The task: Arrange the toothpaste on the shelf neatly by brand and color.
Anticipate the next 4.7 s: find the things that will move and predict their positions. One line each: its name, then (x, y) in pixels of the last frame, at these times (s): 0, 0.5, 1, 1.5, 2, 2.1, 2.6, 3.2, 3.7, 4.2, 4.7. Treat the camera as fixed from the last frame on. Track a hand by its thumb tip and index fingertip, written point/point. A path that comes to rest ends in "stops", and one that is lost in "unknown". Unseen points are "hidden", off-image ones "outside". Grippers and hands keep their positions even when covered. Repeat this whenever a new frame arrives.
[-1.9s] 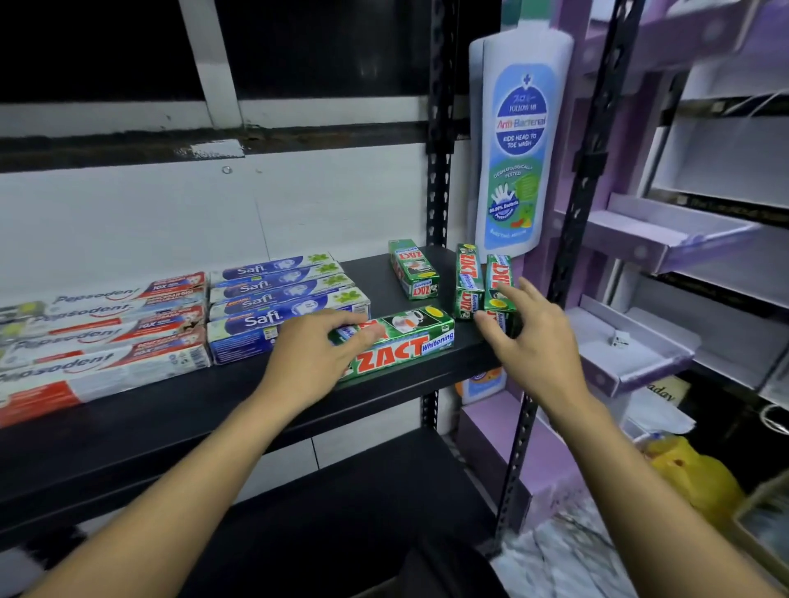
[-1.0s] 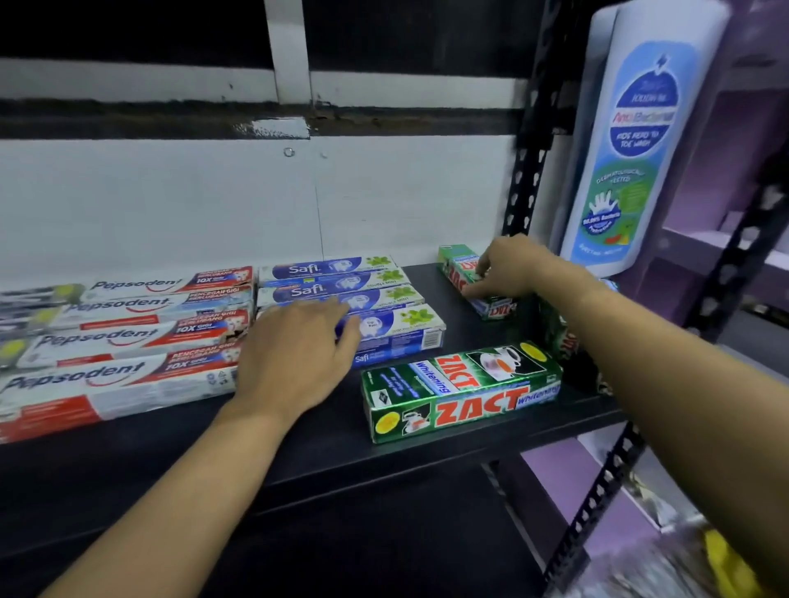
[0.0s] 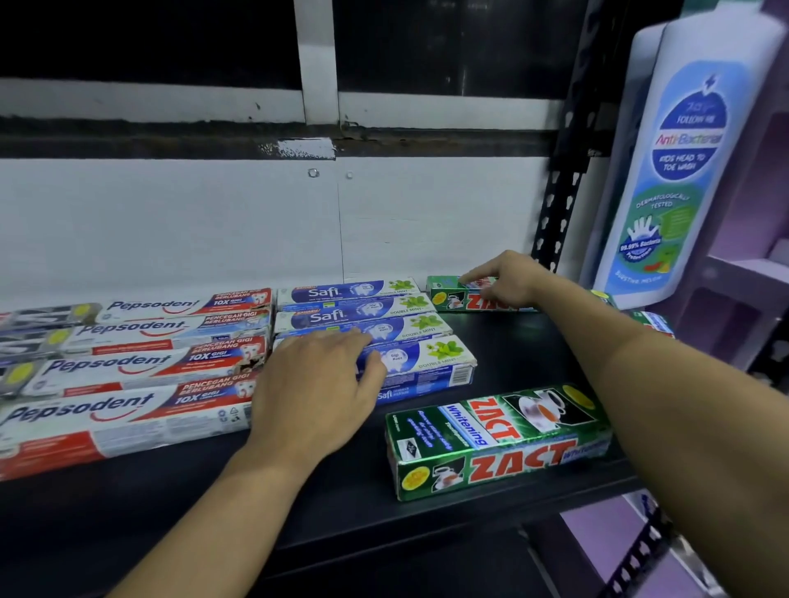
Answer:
green Zact toothpaste box: (481, 293) (474, 290) (471, 289) (467, 289) (466, 288) (466, 289) (470, 286) (471, 279) stops
green Zact toothpaste box: (499, 439) (499, 439) (499, 439) (499, 439) (499, 439) (499, 439) (499, 439) (488, 438) (513, 348) (510, 292) (493, 315)
left hand: (375, 349)/(369, 339) (376, 350)/(370, 341) (377, 350)/(371, 342) (379, 350)/(371, 342) (377, 352)/(370, 347) (376, 351)/(369, 346) (375, 353)/(370, 345) (380, 352)/(369, 372) (384, 361)/(378, 360) (388, 360)/(380, 359) (387, 360)/(380, 352)
right hand: (487, 290)/(463, 281) (465, 286)/(461, 273) (466, 287)/(455, 272) (462, 285)/(452, 271) (461, 286)/(451, 272) (461, 285)/(452, 272) (468, 291)/(460, 270) (509, 474)/(482, 402) (538, 376)/(510, 303) (532, 299)/(505, 257) (496, 312)/(474, 294)

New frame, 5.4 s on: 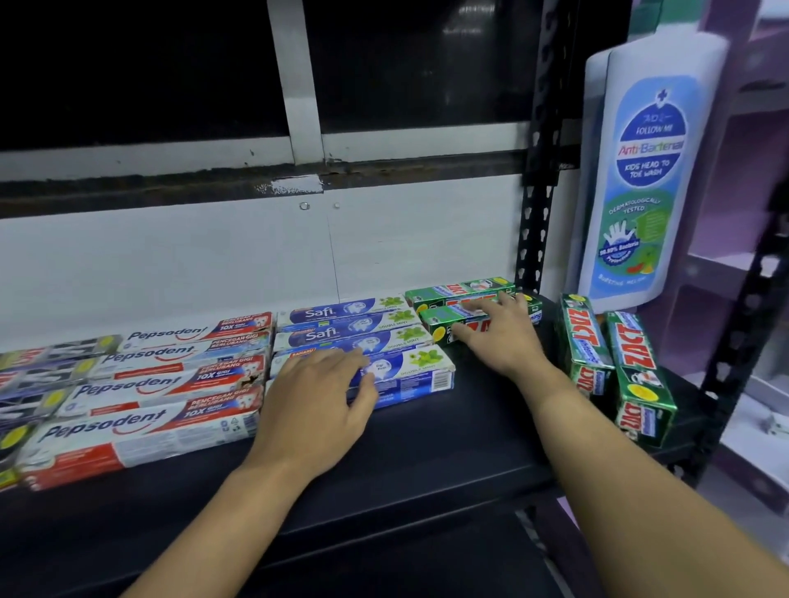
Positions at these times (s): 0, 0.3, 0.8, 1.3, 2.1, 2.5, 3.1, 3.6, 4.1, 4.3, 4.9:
green Zact toothpaste box: (583, 343) (583, 343) (583, 343) (583, 343) (583, 343) (583, 343) (578, 341) (539, 395) (519, 394) (514, 393) (526, 395)
left hand: (370, 375)/(368, 361) (370, 376)/(368, 361) (371, 376)/(367, 365) (373, 375)/(369, 365) (371, 378)/(369, 366) (369, 377)/(366, 367) (379, 385)/(379, 375) (376, 384)/(378, 369) stops
right hand: (454, 323)/(465, 302) (461, 321)/(498, 299) (465, 320)/(496, 302) (464, 320)/(495, 298) (463, 320)/(494, 300) (465, 331)/(486, 308) (586, 379)/(595, 362) (536, 442)/(541, 412) (504, 460)/(502, 405) (502, 455)/(493, 399) (567, 493)/(493, 421)

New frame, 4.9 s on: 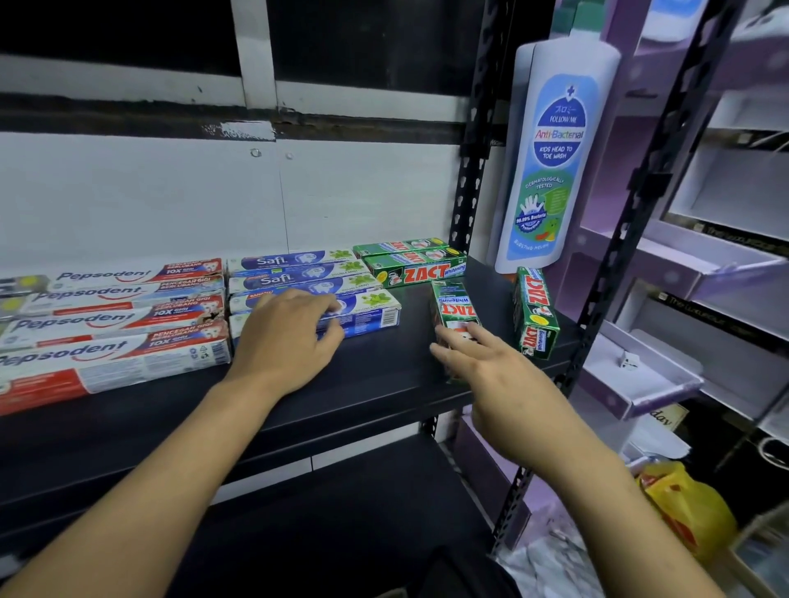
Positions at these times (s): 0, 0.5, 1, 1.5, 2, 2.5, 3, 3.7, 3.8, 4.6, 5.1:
green Zact toothpaste box: (457, 321) (466, 336) (481, 315) (452, 283) (453, 285) (447, 284) (442, 283) (434, 277) stops
right hand: (483, 386)/(432, 339) (459, 371)/(481, 360) (532, 318)/(528, 297) (514, 282)/(500, 248) (477, 280)/(470, 263) (417, 286)/(428, 276) (432, 288)/(425, 282) (418, 282)/(430, 268) stops

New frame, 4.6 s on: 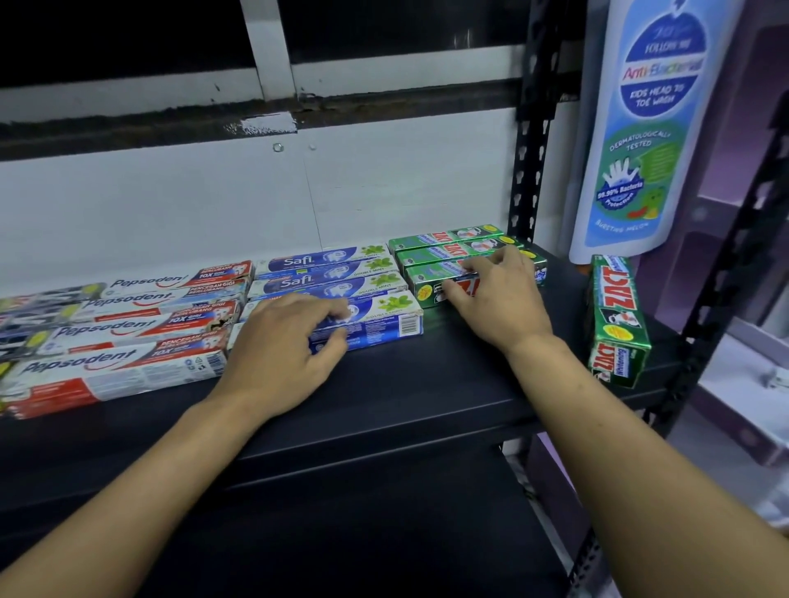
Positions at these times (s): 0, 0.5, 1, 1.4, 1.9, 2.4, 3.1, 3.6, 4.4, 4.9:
green Zact toothpaste box: (615, 318) (615, 318) (615, 318) (615, 318) (618, 320) (615, 337) (536, 339) (501, 311) (491, 295) (489, 294)
right hand: (448, 277)/(468, 260) (449, 277)/(469, 260) (455, 287)/(470, 255) (477, 309)/(481, 279) (624, 345)/(644, 326) (659, 366)/(655, 367) (549, 362)/(547, 303) (480, 321)/(483, 282) (468, 303)/(475, 269) (468, 301)/(477, 267)

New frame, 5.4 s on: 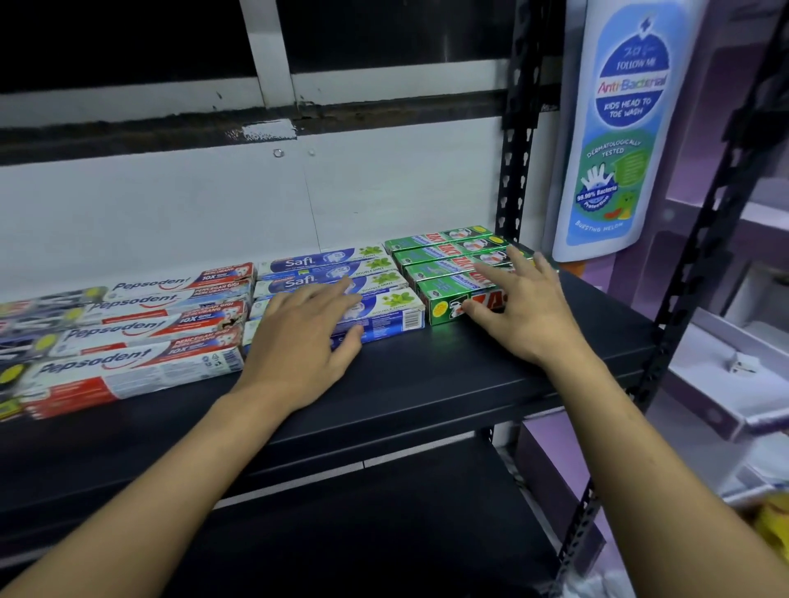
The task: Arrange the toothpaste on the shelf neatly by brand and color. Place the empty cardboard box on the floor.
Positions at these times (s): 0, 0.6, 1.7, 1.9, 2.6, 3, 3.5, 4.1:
left hand: (359, 326)/(357, 298) (353, 320)/(345, 291) outside outside outside outside outside/(288, 595) (560, 590)/(570, 550)
right hand: (465, 299)/(475, 261) (470, 302)/(474, 268) outside outside outside outside/(494, 554) outside unknown

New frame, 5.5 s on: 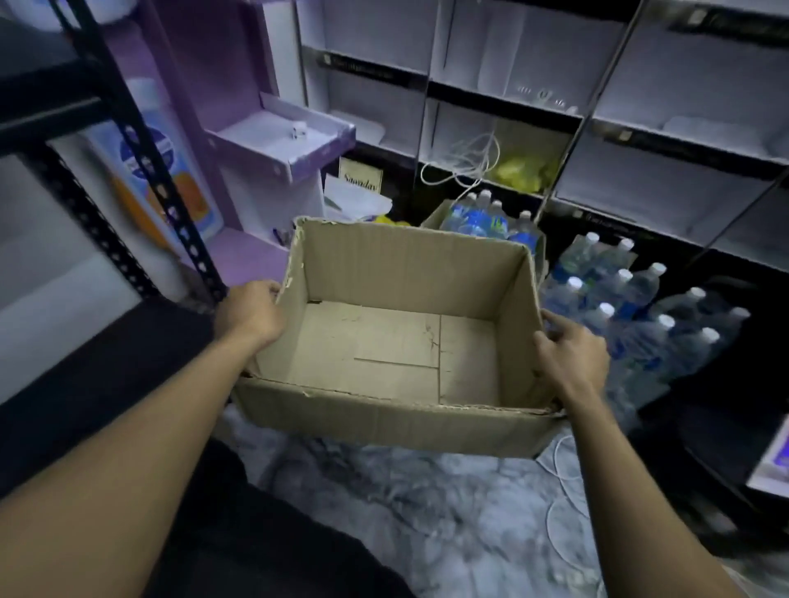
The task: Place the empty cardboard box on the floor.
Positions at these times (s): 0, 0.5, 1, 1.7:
empty brown cardboard box: (404, 339) (390, 400) (395, 405) (370, 375)
left hand: (279, 305)/(288, 295) (283, 383)/(294, 362) (317, 424)/(283, 401) (307, 408)/(267, 383)
right hand: (540, 331)/(542, 306) (511, 416)/(513, 401) (492, 440)/(500, 414) (439, 408)/(454, 389)

